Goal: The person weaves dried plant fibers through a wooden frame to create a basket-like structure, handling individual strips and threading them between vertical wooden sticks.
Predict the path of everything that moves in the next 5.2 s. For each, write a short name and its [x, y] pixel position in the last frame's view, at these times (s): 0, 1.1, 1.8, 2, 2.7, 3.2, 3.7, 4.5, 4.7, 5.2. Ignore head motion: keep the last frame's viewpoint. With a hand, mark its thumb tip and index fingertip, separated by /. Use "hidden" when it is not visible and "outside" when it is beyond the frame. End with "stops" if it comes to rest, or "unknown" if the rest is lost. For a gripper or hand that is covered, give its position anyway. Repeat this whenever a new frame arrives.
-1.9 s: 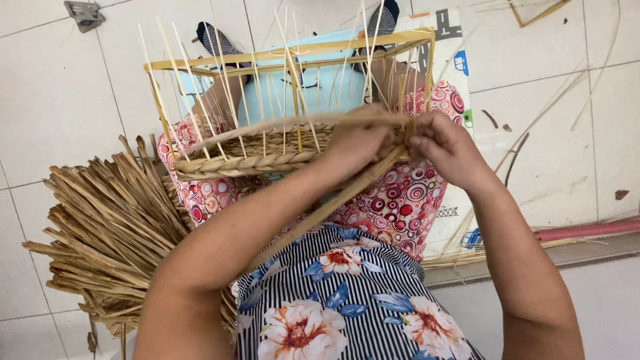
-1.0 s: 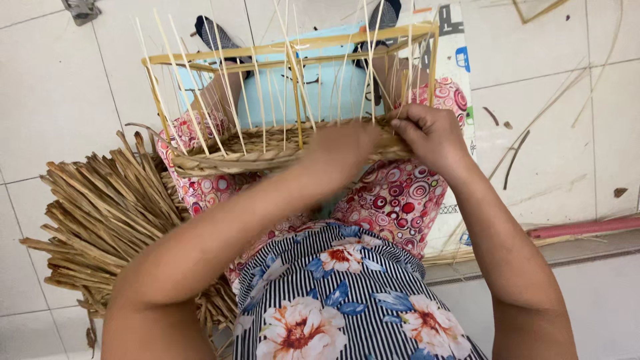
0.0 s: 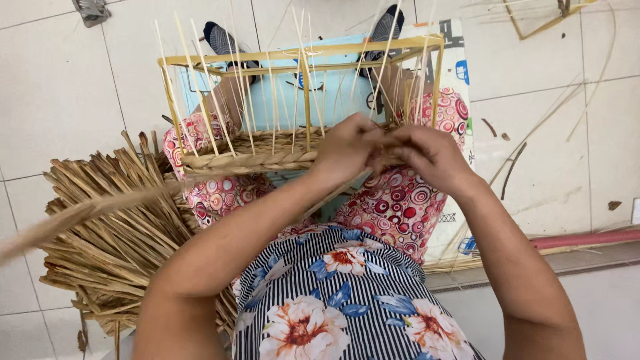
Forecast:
long dried fiber strip: [120, 201] [235, 165] [214, 195] [246, 190] [312, 207] [317, 159] [322, 108] [210, 169] [224, 166] [201, 177]
long dried fiber strip: [335, 193] [280, 190] [255, 161] [331, 126] hidden hidden hidden [320, 219] hidden hidden
left hand: [384, 143]/[384, 143] [361, 165]/[360, 151] [350, 161]/[353, 150] [348, 143]/[355, 133] [340, 155]/[342, 145] [330, 149]/[324, 143] [348, 157]/[332, 149] [339, 174]/[326, 153] [323, 163]/[324, 157] [306, 147]/[300, 147]
right hand: [394, 152]/[393, 140] [381, 138]/[377, 131] [363, 149]/[365, 139] [370, 148]/[375, 140] [365, 151]/[357, 141] [368, 138]/[365, 128] [356, 145]/[361, 139] [352, 141]/[348, 135] [353, 140]/[350, 134] [334, 154]/[336, 143]

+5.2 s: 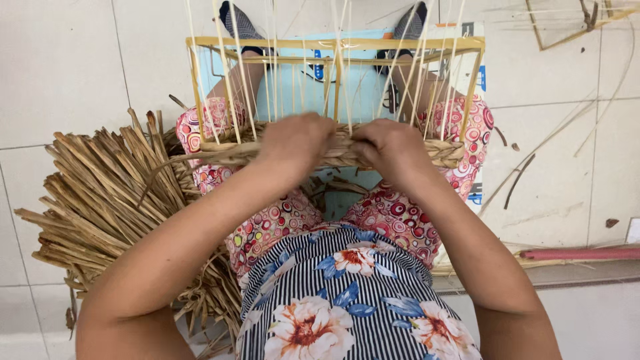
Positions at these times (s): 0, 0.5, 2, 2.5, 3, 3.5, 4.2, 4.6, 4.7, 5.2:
wooden basket frame with upright sticks and woven base: [334, 100] [332, 99] [351, 96] [344, 91] [350, 91] [347, 92] [351, 101] stops
long dried fiber strip: [215, 155] [304, 196] [313, 214] [303, 210] [293, 208] [292, 211] [271, 178] [264, 174] [264, 169] hidden
long dried fiber strip: hidden hidden [328, 161] [284, 170] [289, 168] [250, 181] [343, 191] [397, 196] hidden hidden
thick dried fiber strip with orange tip: hidden hidden hidden [114, 202] [167, 199] [279, 157] [240, 163] [243, 158] [239, 160] hidden
left hand: [327, 134]/[320, 134] [363, 130]/[353, 132] [280, 176]/[281, 182] [138, 201]/[133, 205] [209, 185]/[209, 181] [218, 162]/[215, 157] [350, 152]/[354, 146] [369, 155]/[365, 137] [371, 154]/[364, 137] [340, 153]/[337, 137]
right hand: [355, 144]/[359, 133] [376, 146]/[377, 140] [384, 129]/[386, 131] [401, 131]/[408, 125] [443, 109]/[428, 116] [413, 146]/[402, 142] [382, 145]/[383, 138] [384, 155]/[383, 137] [383, 143]/[383, 133] [377, 135]/[382, 137]

